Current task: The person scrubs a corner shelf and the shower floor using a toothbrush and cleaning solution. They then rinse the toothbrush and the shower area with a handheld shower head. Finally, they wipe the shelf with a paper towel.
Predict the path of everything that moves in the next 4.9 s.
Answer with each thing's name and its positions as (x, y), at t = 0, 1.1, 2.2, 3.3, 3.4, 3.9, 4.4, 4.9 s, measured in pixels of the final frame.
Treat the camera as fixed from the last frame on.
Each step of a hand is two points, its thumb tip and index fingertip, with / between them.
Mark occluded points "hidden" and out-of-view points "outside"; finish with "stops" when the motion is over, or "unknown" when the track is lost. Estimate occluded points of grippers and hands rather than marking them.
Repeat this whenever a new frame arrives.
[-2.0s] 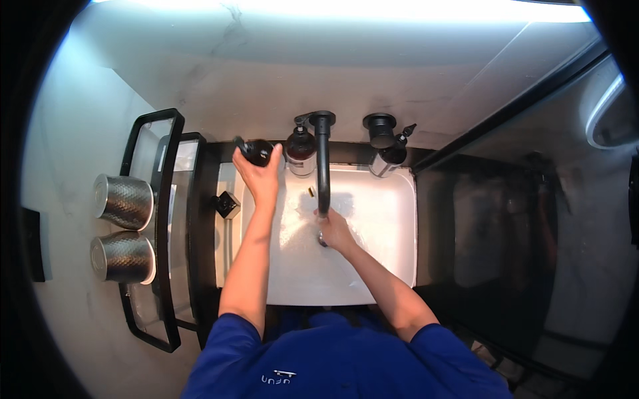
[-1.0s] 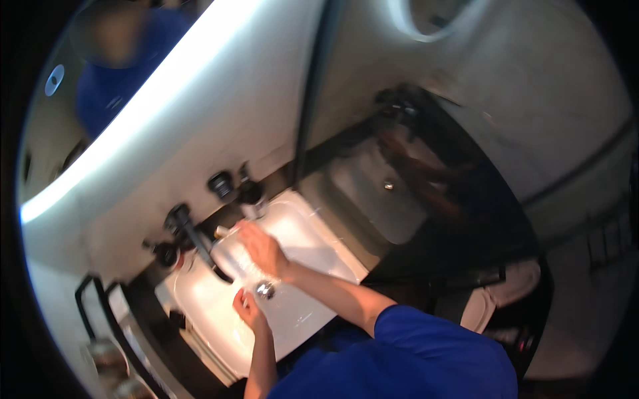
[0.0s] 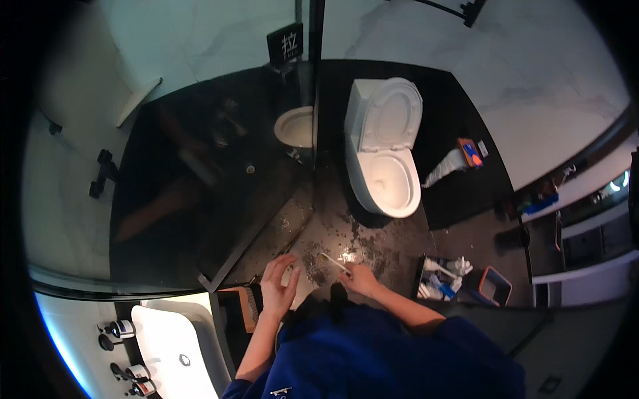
white toothbrush: (336, 263) (352, 195) (217, 137) (147, 86) (146, 87) (152, 84) stops
glass shower door: (255, 170) (271, 321) (260, 325) hidden hidden hidden hidden hidden
left hand: (297, 269)/(293, 259) (340, 260)/(336, 262) (266, 313)/(268, 315) (204, 240)/(208, 242) (205, 242)/(209, 244) (212, 243)/(217, 246) (217, 246)/(222, 247) (213, 238)/(218, 241)
right hand: (339, 276)/(342, 271) (365, 195)/(360, 196) (226, 142)/(222, 135) (157, 82)/(150, 84) stops

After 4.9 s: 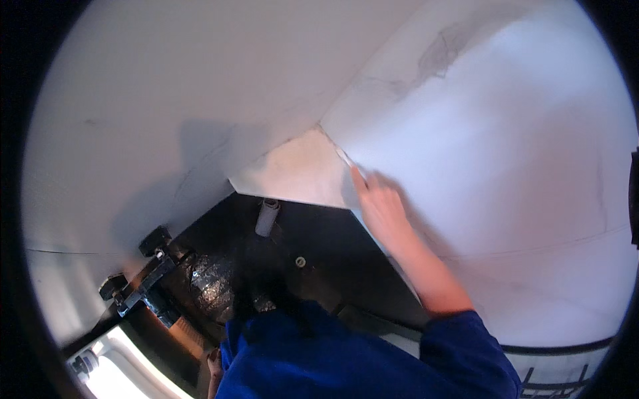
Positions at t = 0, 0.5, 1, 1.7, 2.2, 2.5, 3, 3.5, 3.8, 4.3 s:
white toothbrush: (352, 167) (340, 150) (361, 179) (281, 166) (307, 139) (299, 149) (305, 141) (314, 135) (335, 149) (330, 151)
left hand: (221, 347)/(222, 348) (214, 348)/(217, 349) (215, 347)/(218, 349) (202, 330)/(208, 333) (190, 318)/(196, 322) (189, 316)/(194, 319) (184, 311)/(187, 313) (183, 315)/(189, 313) (186, 318)/(191, 315) (187, 318)/(194, 316)
right hand: (369, 193)/(357, 166) (364, 182)/(347, 157) (378, 194)/(363, 171) (288, 195)/(296, 165) (266, 177)/(284, 154) (290, 179)/(299, 155) (283, 180)/(293, 155) (295, 172)/(303, 149) (342, 184)/(344, 153) (343, 177)/(343, 151)

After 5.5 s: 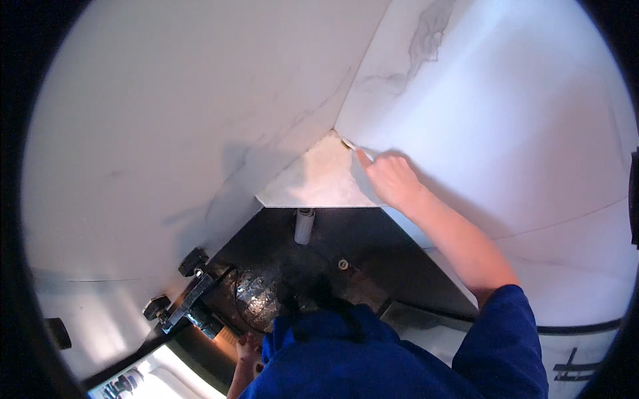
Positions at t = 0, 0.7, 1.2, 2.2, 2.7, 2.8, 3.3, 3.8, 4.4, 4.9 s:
white toothbrush: (359, 152) (344, 144) (374, 168) (296, 190) (385, 185) (372, 165) (279, 305) (276, 379) (191, 310) (165, 308)
left hand: (250, 332)/(253, 337) (257, 338)/(258, 340) (255, 333)/(260, 337) (255, 336)/(257, 336) (248, 330)/(250, 331) (247, 330)/(250, 331) (283, 321)/(298, 304) (264, 380)/(268, 367) (253, 353)/(247, 335) (261, 380)/(259, 367)
right hand: (363, 172)/(357, 149) (358, 170)/(349, 142) (389, 188)/(379, 164) (316, 216)/(302, 182) (396, 208)/(392, 184) (384, 188)/(376, 162) (296, 313)/(296, 305) (288, 352)/(284, 346) (202, 302)/(188, 303) (171, 299)/(165, 303)

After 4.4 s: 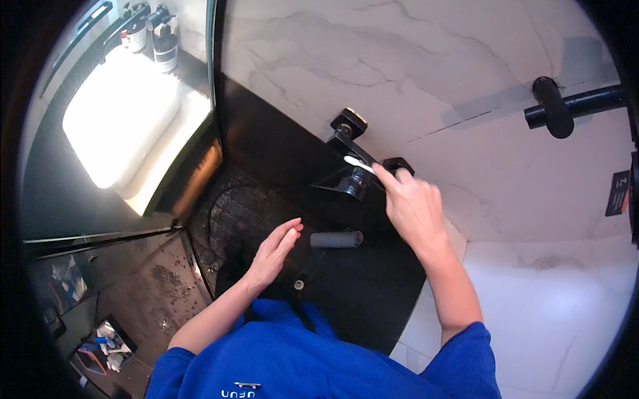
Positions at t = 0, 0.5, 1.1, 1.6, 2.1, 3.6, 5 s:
white toothbrush: (370, 170) (352, 136) (339, 134) (406, 184) (407, 190) (385, 194) (402, 198)
left hand: (293, 232)/(299, 220) (218, 238)/(228, 233) (199, 243)/(209, 238) (183, 251)/(192, 246) (214, 239)/(220, 236) (324, 194)/(322, 186) (317, 194)/(313, 185)
right hand: (392, 185)/(382, 169) (373, 148)/(359, 137) (363, 131)/(346, 130) (421, 202)/(412, 186) (423, 208)/(417, 191) (400, 217)/(391, 200) (406, 214)/(408, 202)

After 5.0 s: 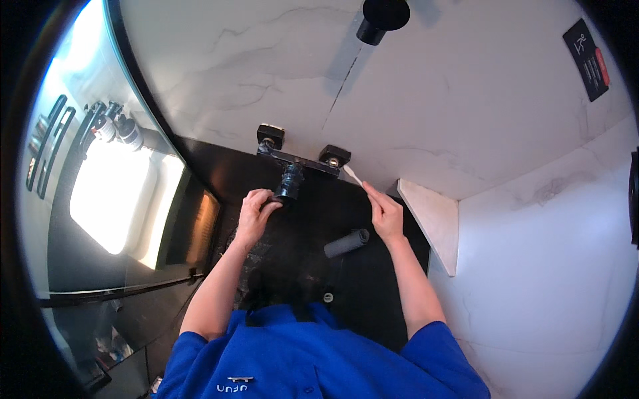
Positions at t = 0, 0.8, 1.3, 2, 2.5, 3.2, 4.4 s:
white toothbrush: (359, 182) (315, 145) (405, 70) (388, 64) (438, 9) hidden (397, 73)
left hand: (278, 205)/(274, 199) (281, 204)/(277, 201) (286, 204)/(282, 200) (286, 203)/(283, 201) (285, 201)/(281, 203) (285, 199)/(280, 201) (246, 236)/(244, 229)
right hand: (371, 196)/(366, 183) (336, 163)/(320, 145) (440, 113)/(418, 70) (432, 103)/(394, 64) (492, 69)/(459, 11) unknown

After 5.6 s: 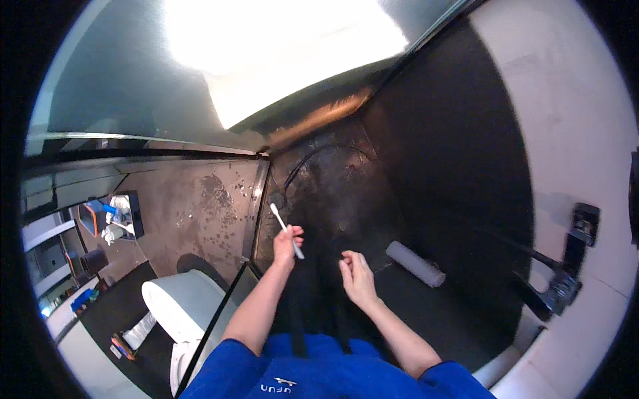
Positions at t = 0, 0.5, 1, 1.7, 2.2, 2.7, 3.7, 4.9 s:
white toothbrush: (287, 231) (289, 189) (295, 182) (354, 248) (398, 297) (461, 365) (521, 331) (451, 390)
black handheld shower head: (279, 200) (274, 200) (271, 200) (307, 186) (465, 300) (469, 357) (452, 389) outside
left hand: (290, 224)/(299, 228) (290, 193)/(283, 186) (287, 186)/(289, 176) (352, 251)/(372, 238) (383, 312)/(389, 305) (461, 366)/(454, 361) (519, 334)/(512, 323) (451, 391)/(445, 380)
right hand: (344, 263)/(346, 254) (344, 267)/(346, 260) (346, 262)/(349, 253) (384, 219)/(350, 212) (431, 349)/(416, 346) (425, 387)/(415, 384) outside/(398, 396) outside

